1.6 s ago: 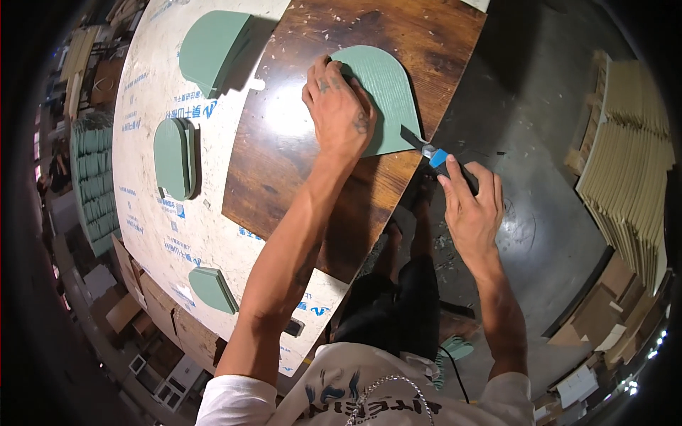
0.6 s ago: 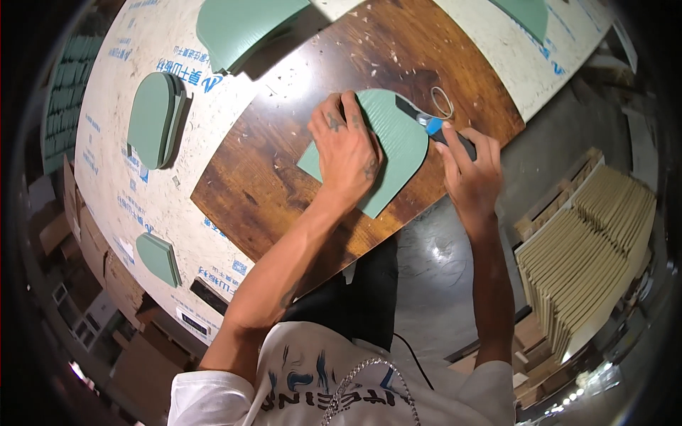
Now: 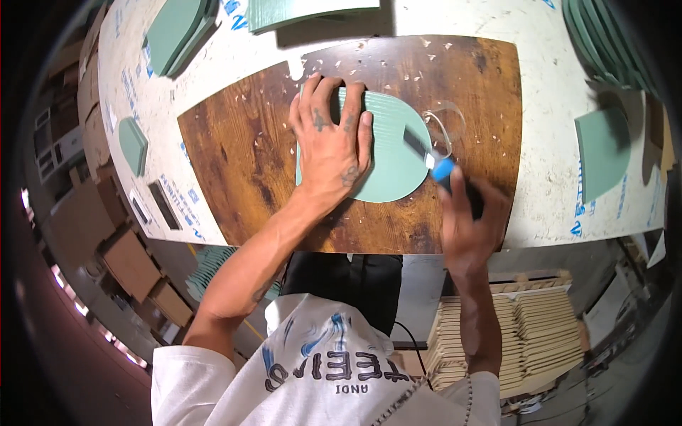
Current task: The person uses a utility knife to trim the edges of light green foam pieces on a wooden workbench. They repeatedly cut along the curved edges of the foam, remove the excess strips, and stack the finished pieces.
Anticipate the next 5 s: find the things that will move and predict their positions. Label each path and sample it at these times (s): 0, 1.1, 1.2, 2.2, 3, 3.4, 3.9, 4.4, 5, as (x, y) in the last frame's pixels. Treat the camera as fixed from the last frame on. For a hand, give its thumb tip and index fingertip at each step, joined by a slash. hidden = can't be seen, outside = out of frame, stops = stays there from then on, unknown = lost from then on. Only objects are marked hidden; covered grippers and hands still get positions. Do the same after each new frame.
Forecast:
blue and black utility knife: (443, 170) (451, 112) (445, 84) (442, 287) (423, 229) (417, 247) (434, 223) (433, 220) (424, 207)
light green arch-shaped piece: (364, 145) (385, 154) (386, 155) (371, 169) (363, 150) (364, 151) (366, 153) (365, 152) (362, 150)
left hand: (363, 114)/(362, 85) (377, 125)/(363, 92) (381, 129)/(367, 95) (334, 179)/(336, 141) (367, 105)/(356, 74) (356, 109)/(356, 85) (351, 101)/(352, 86) (336, 101)/(344, 85) (317, 102)/(330, 89)
right hand: (440, 193)/(451, 171) (465, 138)/(463, 111) (464, 121)/(463, 93) (455, 291)/(458, 259) (416, 244)/(430, 233) (416, 257)/(428, 243) (439, 237)/(440, 223) (445, 234)/(437, 217) (436, 227)/(429, 205)

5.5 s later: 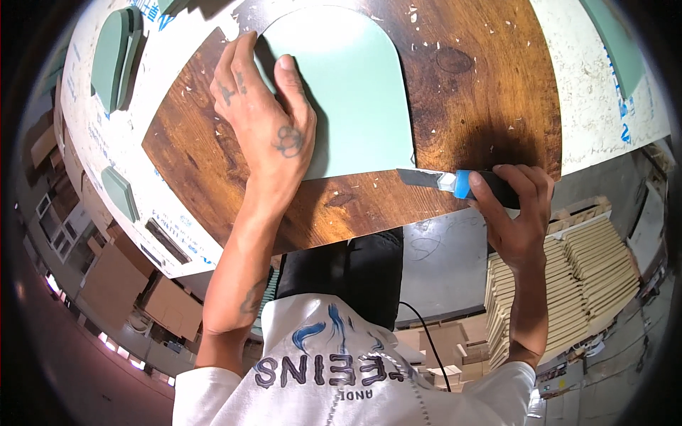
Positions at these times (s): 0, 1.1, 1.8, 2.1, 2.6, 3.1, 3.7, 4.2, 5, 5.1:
blue and black utility knife: (462, 184) (444, 151) (457, 100) (433, 49) (430, 52) (464, 99) (471, 91) (456, 77) (358, 1) outside
light green arch-shaped piece: (340, 94) (342, 100) (357, 103) (350, 91) (346, 103) (338, 106) (328, 88) (323, 86) (331, 69) (330, 70)
left hand: (288, 62)/(256, 34) (279, 72)/(258, 43) (289, 79)/(273, 36) (285, 71)/(261, 36) (303, 63)/(296, 24) (322, 73)/(276, 45) (296, 62)/(257, 33) (292, 49)/(257, 9) (261, 80)/(238, 57) (263, 78)/(239, 55)
right hand: (477, 199)/(469, 178) (464, 165)/(445, 137) (479, 128)/(456, 85) (464, 80)/(428, 37) (448, 75)/(425, 42) (471, 134)/(456, 82) (489, 111)/(469, 71) (476, 97)/(444, 53) (386, 12)/outside outside

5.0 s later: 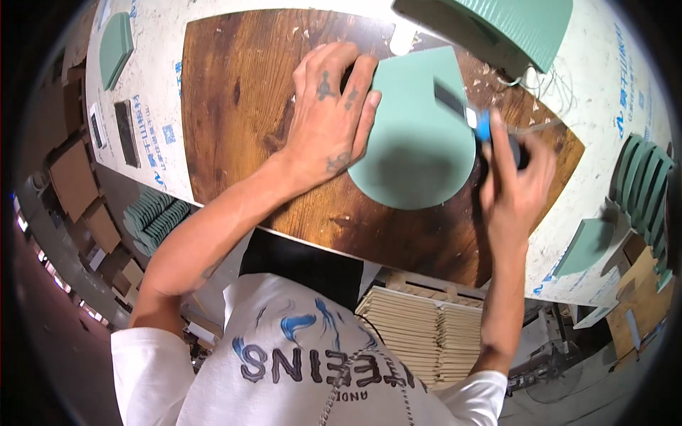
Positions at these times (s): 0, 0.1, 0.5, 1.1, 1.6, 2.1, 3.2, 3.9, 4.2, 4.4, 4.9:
blue and black utility knife: (483, 126) (474, 79) (503, 164) (401, 277) outside outside (577, 19) (517, 277) (505, 257) (503, 144) (438, 78)
light green arch-shaped piece: (412, 130) (412, 132) (415, 152) (399, 253) outside hidden outside outside stops
tangle of thin trimmed strips: (549, 85) (549, 85) (549, 85) (549, 85) (549, 85) (549, 85) (519, 104) (518, 134) (215, 187) (226, 211) hidden
left hand: (370, 96)/(375, 62) (373, 97)/(379, 63) (386, 104)/(413, 74) (370, 226)/(388, 194) outside unknown
right hand: (484, 143)/(488, 111) (482, 109)/(482, 73) (497, 187)/(517, 164) (397, 261)/(400, 257) outside outside (558, 6)/(552, 32) (526, 254)/(519, 253) (504, 228)/(498, 224) (464, 109)/(477, 114) (383, 55)/(410, 55)

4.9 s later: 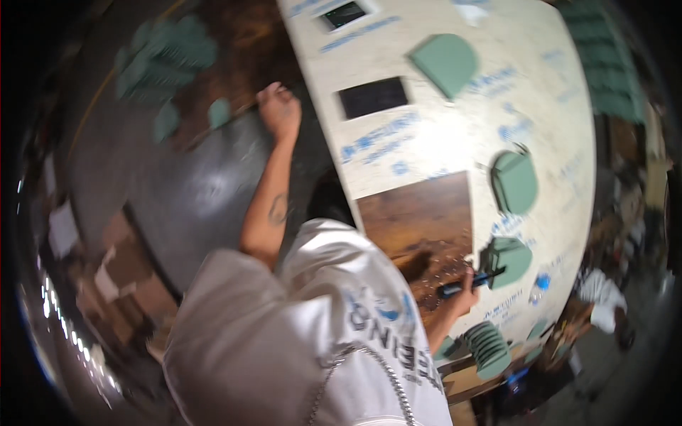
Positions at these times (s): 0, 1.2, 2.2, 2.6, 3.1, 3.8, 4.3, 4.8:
blue and black utility knife: (470, 282) (490, 265) (317, 250) (345, 256) (341, 254) (348, 262) (351, 275) (342, 263)
light green arch-shaped piece: (517, 181) (467, 227) (397, 259) (396, 251) (395, 253) (382, 252) (406, 279) (394, 245)
left hand: (294, 90)/(294, 89) (472, 211)/(480, 190) (393, 269)/(413, 274) (398, 261)/(416, 263) (398, 262)/(415, 264) (390, 256)/(410, 254) (403, 264)/(409, 272) (395, 252)/(418, 252)
right hand: (470, 269)/(469, 268) (485, 251)/(485, 246) (325, 251)/(325, 249) (343, 255)/(345, 261) (340, 252)/(332, 254) (358, 257)/(357, 258) (361, 270)/(357, 266) (343, 259)/(341, 260)

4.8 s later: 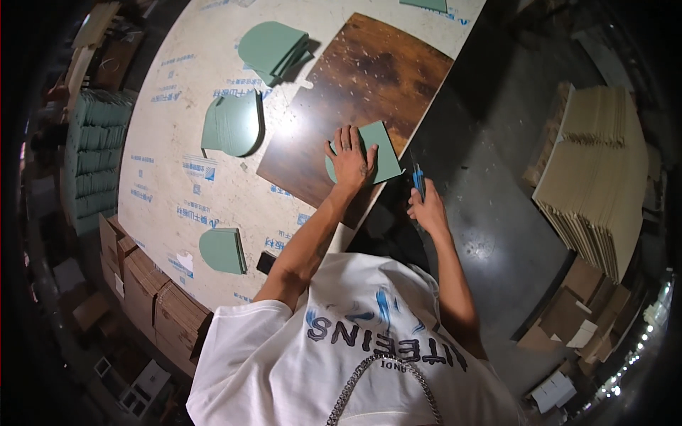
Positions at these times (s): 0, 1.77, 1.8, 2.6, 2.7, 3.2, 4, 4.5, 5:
blue and black utility knife: (419, 183) (430, 178) (433, 175) (397, 188) (400, 192) (404, 157) (410, 132) (404, 116) (417, 126)
light green arch-shaped piece: (365, 154) (366, 138) (366, 137) (371, 134) (372, 134) (374, 134) (373, 138) (370, 138) (365, 132)
left hand: (370, 147)/(351, 128) (333, 159)/(346, 142) (340, 156)/(350, 136) (367, 98)/(365, 92) (367, 98)/(365, 94) (358, 107)/(366, 93) (360, 113)/(353, 105) (365, 112)/(362, 101) (354, 118)/(343, 109)
right hand: (413, 190)/(418, 185) (422, 167)/(418, 166) (426, 169)/(422, 171) (396, 204)/(404, 189) (397, 207)/(407, 193) (402, 175)/(410, 158) (413, 150)/(414, 132) (414, 128)/(409, 113) (426, 136)/(419, 121)

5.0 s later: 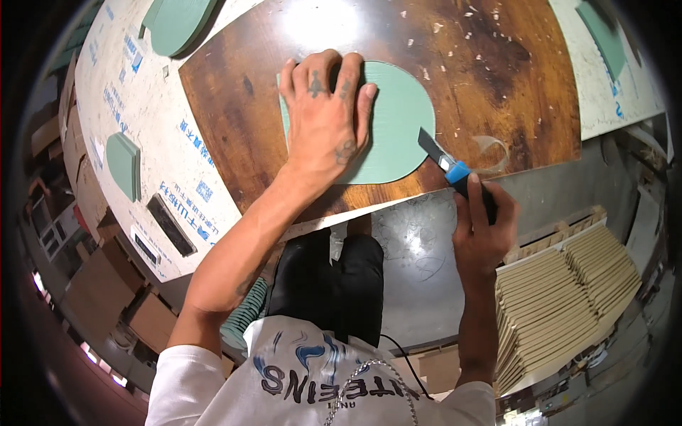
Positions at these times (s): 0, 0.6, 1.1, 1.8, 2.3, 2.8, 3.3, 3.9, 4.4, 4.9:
blue and black utility knife: (457, 174) (459, 173) (452, 147) (464, 148) (444, 98) (428, 61) (510, 182) (311, 307) (280, 280) (447, 372)
light green arch-shaped piece: (368, 122) (358, 127) (356, 121) (371, 112) (374, 121) (384, 128) (381, 133) (372, 70) (441, 149) (527, 326)
left hand: (369, 85)/(361, 57) (351, 91)/(302, 61) (340, 89)/(309, 60) (360, 68)/(330, 32) (350, 80)/(337, 61) (363, 87)/(350, 66) (383, 102)/(400, 68) (380, 134)/(431, 72) (429, 120)/(455, 78) unknown
right hand: (454, 195)/(467, 173) (463, 194)/(472, 171) (458, 165)/(466, 139) (469, 166)/(476, 143) (455, 122)/(457, 94) (445, 81)/(440, 54) (493, 190)/(517, 172) (314, 301)/(305, 297) (288, 275)/(284, 272) (446, 368)/(443, 356)

